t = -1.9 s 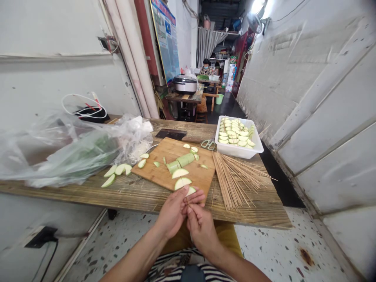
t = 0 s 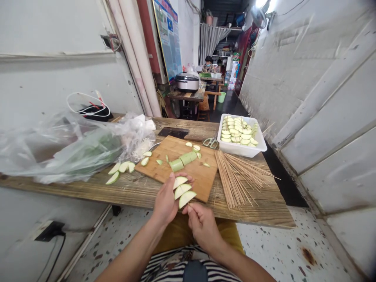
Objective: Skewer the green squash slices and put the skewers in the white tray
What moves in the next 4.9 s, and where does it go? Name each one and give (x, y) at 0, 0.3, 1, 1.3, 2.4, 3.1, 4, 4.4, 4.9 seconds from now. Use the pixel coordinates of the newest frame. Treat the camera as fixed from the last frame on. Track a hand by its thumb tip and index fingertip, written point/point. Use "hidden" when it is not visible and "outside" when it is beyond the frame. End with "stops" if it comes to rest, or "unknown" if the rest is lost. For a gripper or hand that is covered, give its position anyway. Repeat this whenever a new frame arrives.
bamboo skewer with green squash slices: (183, 190) (185, 189) (189, 190) (188, 190) (180, 198) stops
half-moon green squash slice: hidden hidden (173, 166) (173, 167) (164, 175) (165, 175) (170, 173) (174, 171) (171, 175)
left hand: (176, 173)/(185, 175) (165, 173)/(177, 172) (177, 172)/(174, 161) (176, 171)/(176, 162) (165, 170)/(171, 167) (166, 171)/(171, 168) (167, 169)/(174, 165) (172, 171)/(175, 168) (169, 172)/(172, 170)
right hand: (188, 208)/(184, 217) (190, 206)/(186, 217) (194, 204)/(187, 212) (194, 204)/(187, 212) (187, 214)/(182, 223) (187, 216)/(182, 227) (186, 213)/(180, 224) stops

